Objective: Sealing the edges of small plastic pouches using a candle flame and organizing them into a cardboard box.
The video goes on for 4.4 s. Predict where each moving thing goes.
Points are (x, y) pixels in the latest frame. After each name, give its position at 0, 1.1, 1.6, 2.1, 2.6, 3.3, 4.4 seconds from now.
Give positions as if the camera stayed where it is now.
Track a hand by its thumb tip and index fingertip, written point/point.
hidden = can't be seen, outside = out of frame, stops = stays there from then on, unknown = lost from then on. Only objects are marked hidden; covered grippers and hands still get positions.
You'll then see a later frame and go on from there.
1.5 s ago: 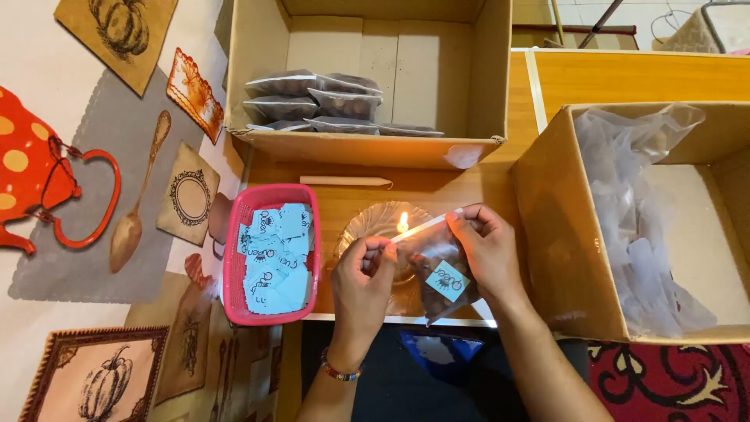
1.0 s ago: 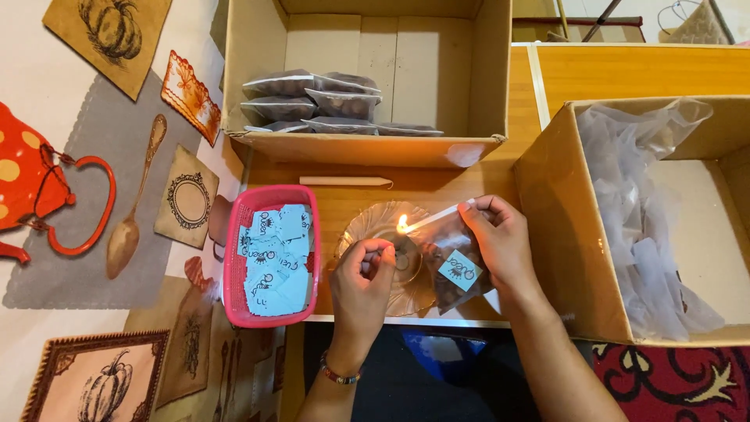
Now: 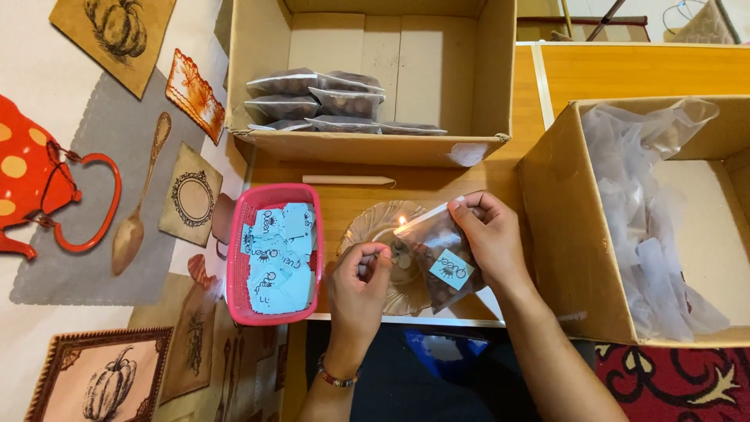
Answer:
clear plastic pouch of brown snacks with blue label: (441, 258) (426, 263) (420, 266) (416, 272) (418, 290) (433, 346) (449, 393)
left hand: (385, 254)/(389, 254) (379, 257)/(381, 255) (373, 257)/(378, 256) (365, 258)/(374, 260) (381, 281)/(378, 274) (400, 342)/(401, 338) (415, 378)/(415, 377)
right hand: (452, 202)/(453, 210) (436, 206)/(439, 216) (428, 209)/(430, 219) (423, 218)/(425, 225) (447, 252)/(447, 255) (455, 338)/(457, 316) (444, 386)/(451, 355)

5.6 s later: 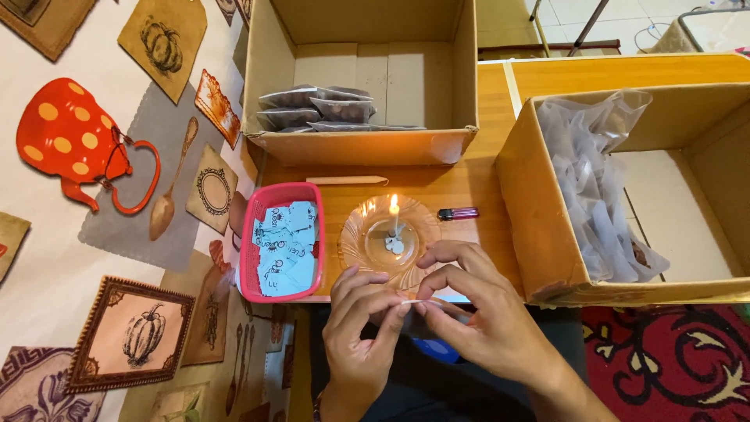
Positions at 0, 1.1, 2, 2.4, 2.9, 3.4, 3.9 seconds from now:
left hand: (406, 304)/(404, 303) (404, 300)/(397, 285) (393, 299)/(388, 286) (429, 322)/(368, 237) (414, 301)/(410, 299) (391, 291)/(394, 294) (405, 281)/(404, 279)
right hand: (420, 304)/(419, 302) (420, 306)/(429, 304) (436, 301)/(441, 300) (426, 304)/(436, 302) (427, 307)/(433, 302) (444, 301)/(456, 297) (419, 282)/(417, 280)

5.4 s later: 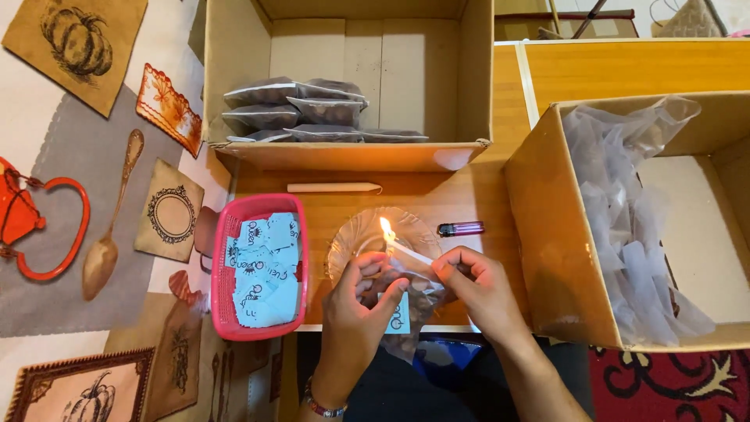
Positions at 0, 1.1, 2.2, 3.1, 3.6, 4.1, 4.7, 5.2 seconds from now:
clear plastic pouch of brown snacks with blue label: (405, 299) (398, 294) (382, 285) (404, 330) (420, 373) (424, 397) (427, 401) (422, 388)
left hand: (403, 284)/(388, 261) (398, 274)/(385, 251) (375, 263)/(364, 243) (379, 306)/(383, 307) (399, 353)/(404, 348) (402, 374)/(407, 372) (409, 381)/(413, 378) (404, 378)/(403, 355)
right hand: (437, 262)/(436, 280) (430, 251)/(428, 267) (408, 243)/(408, 258) (431, 321)/(428, 318) (436, 359)/(436, 353) (433, 385)/(438, 370) (424, 384)/(430, 379) (425, 378)/(433, 367)

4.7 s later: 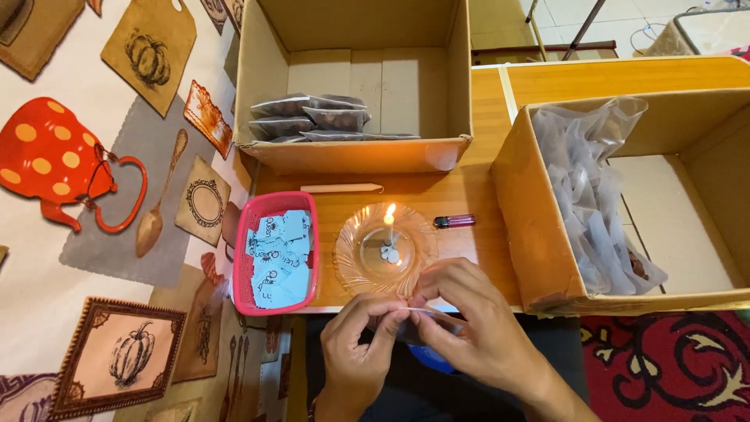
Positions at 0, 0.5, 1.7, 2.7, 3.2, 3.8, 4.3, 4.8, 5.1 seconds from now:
clear plastic pouch of brown snacks with blue label: (415, 326) (411, 321) (392, 302) (376, 269) (368, 262) (375, 260) (382, 260) stops
left hand: (400, 310)/(404, 312) (396, 311)/(396, 296) (368, 276)/(369, 260) (378, 269)/(341, 233) (365, 255)/(342, 225) (371, 248)/(351, 219) (379, 250)/(357, 219) stops
right hand: (412, 311)/(417, 307) (414, 311)/(422, 306) (414, 276)/(413, 283) (405, 229)/(404, 239) (403, 226)/(401, 236) (414, 228)/(410, 236) (420, 226)/(417, 238) (427, 230)/(426, 239) (421, 228)/(420, 237)

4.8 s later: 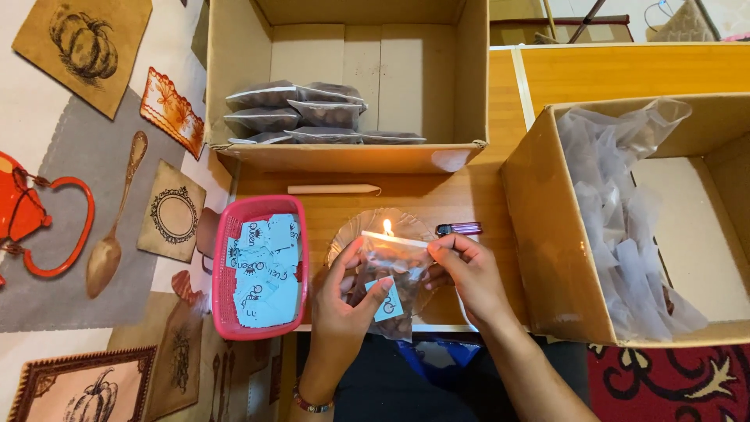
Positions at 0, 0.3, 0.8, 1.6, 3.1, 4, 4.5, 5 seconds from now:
clear plastic pouch of brown snacks with blue label: (390, 287) (385, 286) (372, 282) (361, 289) (354, 287) (375, 290) (364, 293) (352, 300)
left hand: (389, 280)/(361, 239) (383, 281)/(356, 240) (369, 277)/(342, 237) (355, 284)/(328, 243) (351, 283)/(321, 250) (378, 301)/(334, 258) (365, 304)/(321, 260) (354, 311)/(311, 268)
right hand: (432, 247)/(430, 257) (425, 246)/(424, 257) (413, 242)/(409, 251) (402, 245)/(399, 255) (393, 237)/(392, 249) (405, 248)/(401, 255) (389, 248)/(386, 260) (379, 255)/(378, 265)

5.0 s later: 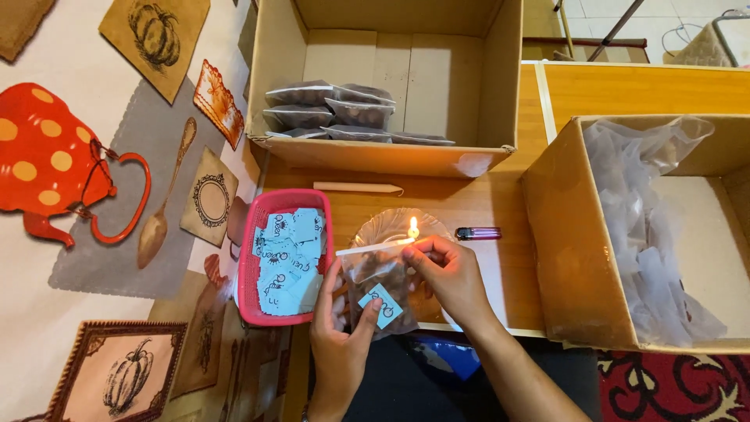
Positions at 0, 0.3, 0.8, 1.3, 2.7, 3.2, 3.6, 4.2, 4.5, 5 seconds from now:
clear plastic pouch of brown snacks with blue label: (377, 292) (389, 306) (416, 350) (433, 371) (455, 390) (452, 395) (447, 394) (446, 396) stops
left hand: (380, 301)/(338, 258) (389, 320)/(351, 272) (395, 349)/(380, 295) (415, 365)/(413, 360) (442, 383)/(436, 346) (449, 389)/(448, 388) (444, 391)/(446, 387) (430, 386)/(429, 374) (427, 380)/(427, 373) (447, 383)/(446, 378)
right hand: (405, 250)/(403, 259) (429, 258)/(423, 273) (461, 313)/(455, 314) (483, 345)/(483, 343) (465, 379)/(461, 374) (457, 392)/(456, 378) (451, 394)/(450, 377) (470, 386)/(473, 376) (480, 389)/(481, 375) (451, 400)/(441, 364)

